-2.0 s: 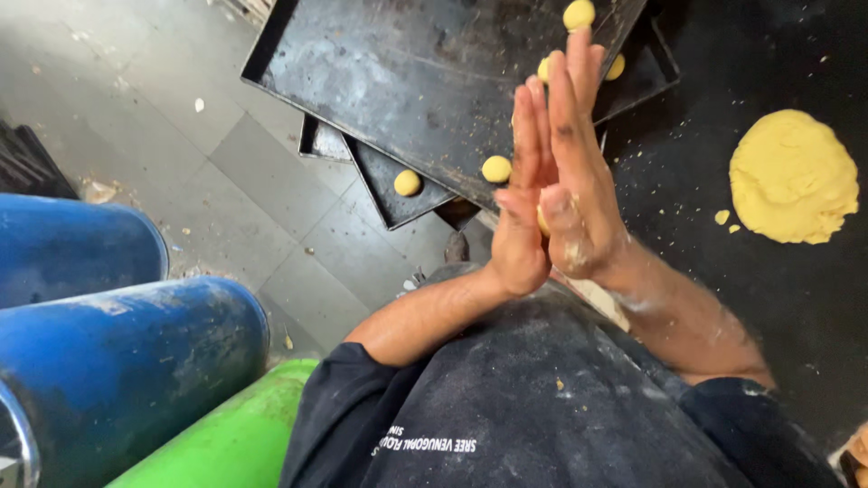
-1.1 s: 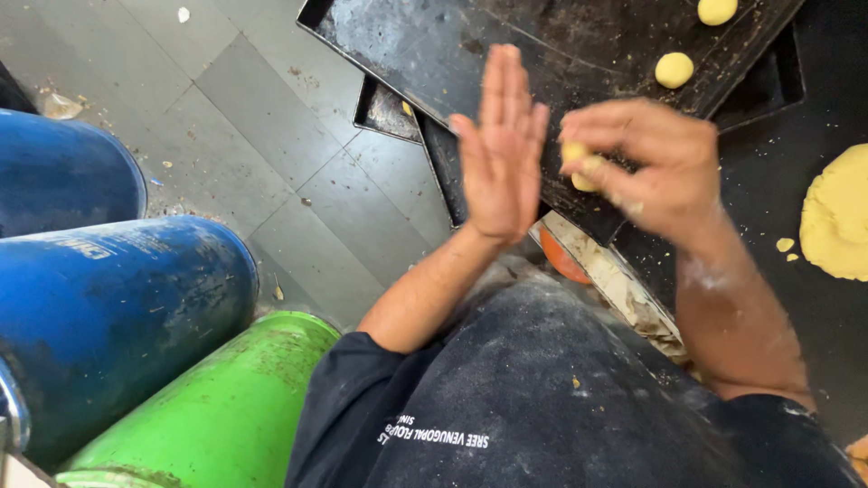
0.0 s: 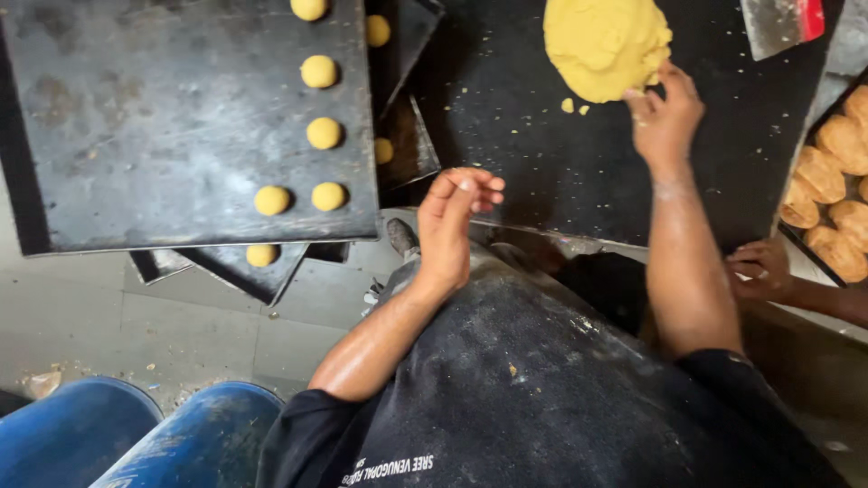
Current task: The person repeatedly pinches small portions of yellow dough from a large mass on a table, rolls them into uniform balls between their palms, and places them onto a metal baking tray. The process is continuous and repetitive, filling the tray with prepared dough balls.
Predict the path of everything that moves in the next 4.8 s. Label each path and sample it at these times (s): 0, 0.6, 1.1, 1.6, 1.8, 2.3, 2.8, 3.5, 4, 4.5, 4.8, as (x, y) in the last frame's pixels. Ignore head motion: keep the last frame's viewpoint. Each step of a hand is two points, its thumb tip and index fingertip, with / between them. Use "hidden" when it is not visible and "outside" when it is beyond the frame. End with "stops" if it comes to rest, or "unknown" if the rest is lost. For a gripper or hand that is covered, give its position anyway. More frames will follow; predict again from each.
yellow dough ball: hidden (650, 80) (569, 121) (503, 134) (494, 137) (476, 144) (459, 150) (458, 147) (457, 144) hidden hidden
left hand: (468, 182)/(485, 181) (497, 176)/(512, 174) (490, 169)/(504, 165) (479, 93)/(518, 85) (504, 117)/(516, 83) (447, 117)/(474, 57) (433, 106)/(465, 123) (466, 108)/(484, 130) (471, 114)/(492, 127) (462, 99)/(490, 110) (540, 93)/(545, 51)
right hand: (630, 94)/(654, 67) (650, 82)/(654, 69) (575, 134)/(570, 128) (529, 171)/(531, 118) (537, 123)/(518, 73) (509, 181)/(478, 78) (470, 146)/(465, 124) (558, 100)/(546, 90) (751, 20)/outside (783, 14)/outside (565, 106)/(514, 32)

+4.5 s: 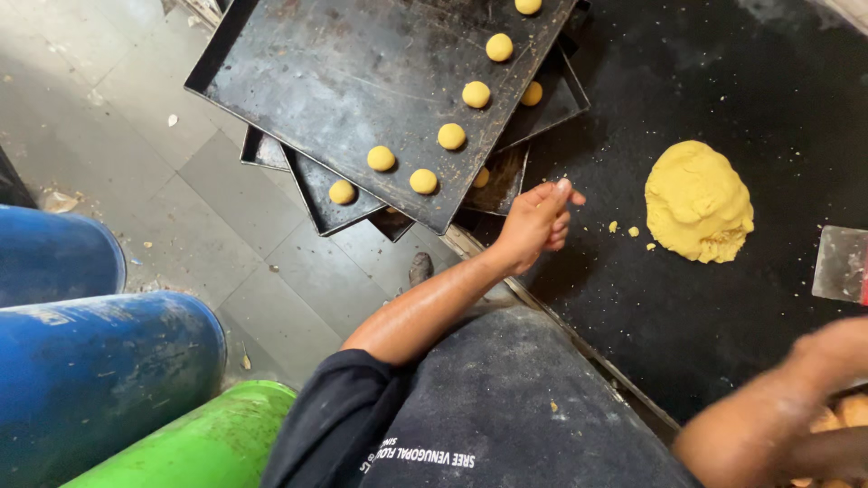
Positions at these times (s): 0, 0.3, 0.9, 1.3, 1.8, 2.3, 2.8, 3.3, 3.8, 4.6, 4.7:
yellow dough ball: hidden hidden hidden hidden hidden hidden (642, 285) (640, 283) (667, 285) (640, 278) (640, 278)
left hand: (564, 182)/(579, 203) (634, 209)/(649, 184) (705, 252)/(699, 149) (684, 244)/(708, 206) (662, 215)/(662, 218) (636, 229)/(633, 246) (675, 246)/(685, 223) (646, 193)/(685, 153) (657, 278)/(696, 193) (648, 284)/(676, 187) (610, 211)/(643, 147)
right hand: (859, 248)/outside (662, 222)/(644, 153) (699, 300)/(723, 173) (761, 261)/(787, 169) (651, 266)/(658, 254) (662, 268)/(665, 258) (707, 260)/(704, 209) (738, 267)/(796, 195) (718, 268)/(784, 169) (687, 255)/(742, 157) (649, 259)/(717, 152)

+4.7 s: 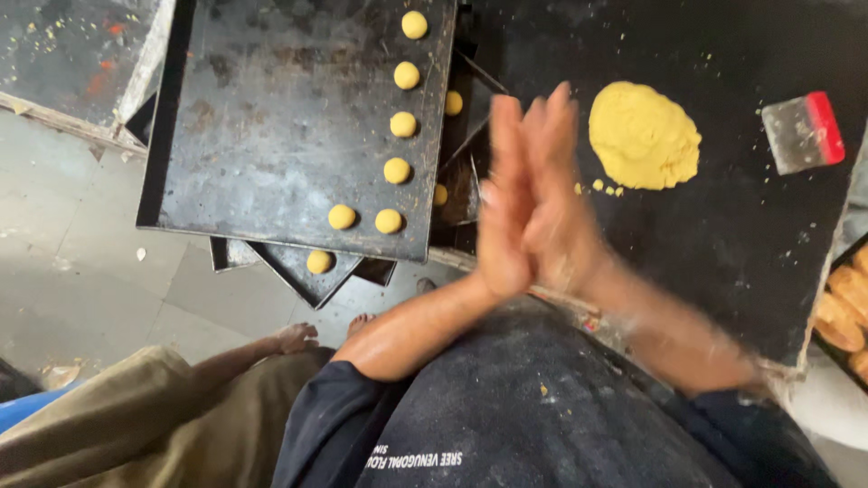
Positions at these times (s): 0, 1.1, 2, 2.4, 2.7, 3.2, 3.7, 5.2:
yellow dough ball: (555, 236) (550, 238) (470, 213) (430, 220) (373, 167) (328, 185) stops
left hand: (491, 191)/(508, 113) (536, 252)/(518, 142) (414, 171)/(425, 113) (317, 180)/(369, 118) (179, 245)/(182, 180) (275, 235)/(273, 197) (477, 240)/(509, 232) (633, 218)/(627, 158)
right hand: (533, 225)/(559, 96) (534, 221)/(568, 91) (448, 221)/(415, 128) (408, 247)/(383, 211) (348, 188)/(327, 163) (385, 171)/(371, 141) (650, 201)/(661, 190) (660, 256)/(633, 178)

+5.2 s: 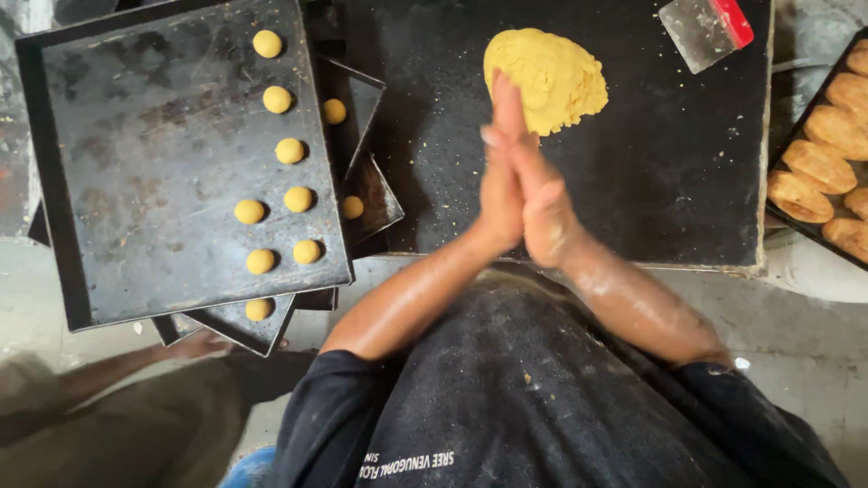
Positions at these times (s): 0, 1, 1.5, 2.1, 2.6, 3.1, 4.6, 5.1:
yellow dough ball: hidden hidden hidden hidden hidden (518, 178) (471, 215) (476, 205)
left hand: (516, 143)/(504, 83) (476, 127)/(497, 140) (467, 136)/(467, 106) (468, 149)/(471, 79) (441, 159)/(464, 77) (487, 205)/(461, 76) (388, 228)/(369, 113) (396, 252)/(377, 125)
right hand: (541, 175)/(504, 102) (498, 172)/(493, 165) (471, 143)/(448, 104) (497, 184)/(454, 98) (479, 188)/(460, 61) (487, 155)/(504, 28) (422, 271)/(415, 72) (426, 197)/(419, 33)

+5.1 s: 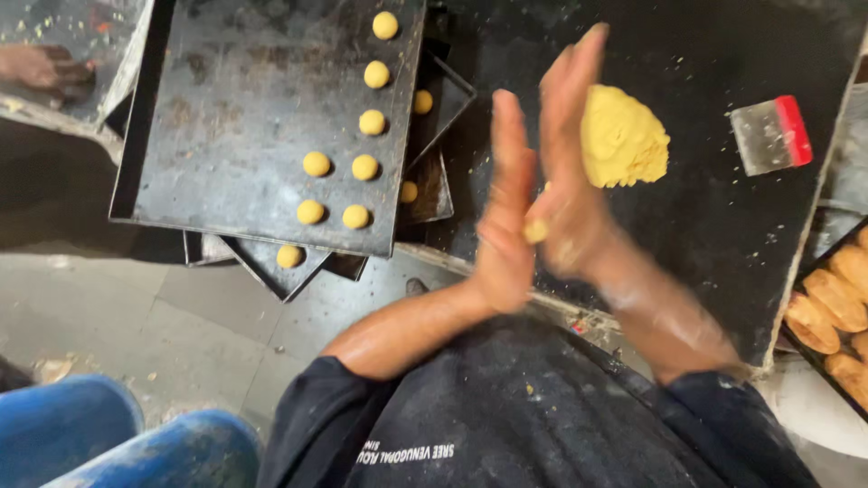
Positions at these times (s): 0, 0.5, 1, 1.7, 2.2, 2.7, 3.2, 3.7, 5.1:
yellow dough ball: (536, 230) (542, 226) (498, 221) (417, 212) (379, 100) (371, 121) stops
left hand: (503, 232)/(507, 125) (531, 198)/(514, 124) (454, 205)/(457, 113) (293, 194)/(326, 126) (225, 232)/(253, 189) (365, 216)/(418, 200) (556, 217)/(576, 220) (562, 194)/(573, 193) (626, 170)/(638, 195)
right hand: (544, 194)/(580, 62) (549, 230)/(574, 80) (482, 234)/(467, 115) (390, 215)/(373, 192) (352, 119)/(332, 88) (652, 154)/(654, 148) (647, 184)/(685, 167) (664, 192)/(664, 177) (655, 193)/(668, 152)

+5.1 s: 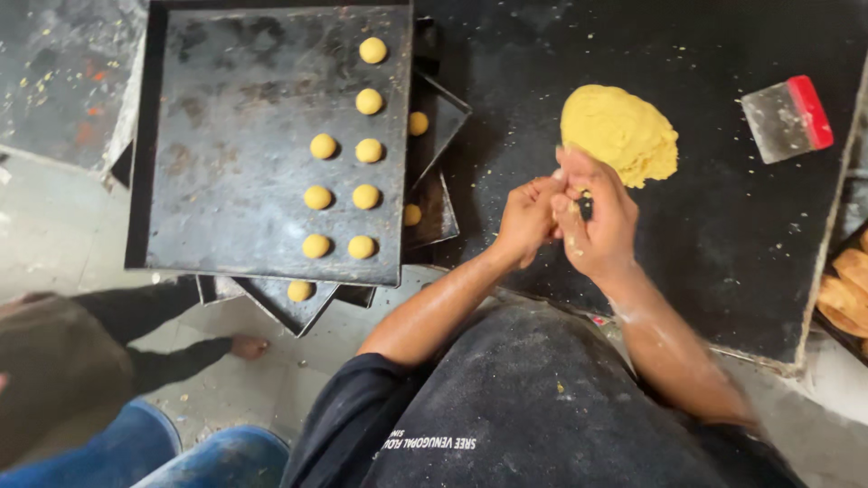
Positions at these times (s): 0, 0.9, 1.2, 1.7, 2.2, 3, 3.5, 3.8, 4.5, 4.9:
yellow dough ball: hidden (541, 222) (517, 247) (543, 225) (555, 236) (581, 260) (545, 238) (548, 242) (539, 250) (532, 256)
left hand: (556, 176)/(572, 199) (535, 191)/(543, 181) (486, 177)/(489, 137) (527, 177)/(546, 187) (540, 194)/(548, 206) (593, 191)/(615, 153) (505, 215)/(518, 129) (526, 200)/(535, 131) (532, 244)/(508, 149) (526, 275)/(523, 154)
right hand: (558, 201)/(568, 160) (585, 182)/(579, 163) (538, 281)/(497, 172) (539, 226)/(537, 212) (545, 240)/(541, 232) (610, 283)/(608, 169) (538, 238)/(555, 106) (529, 216)/(557, 112) (507, 337)/(504, 165) (520, 341)/(534, 174)

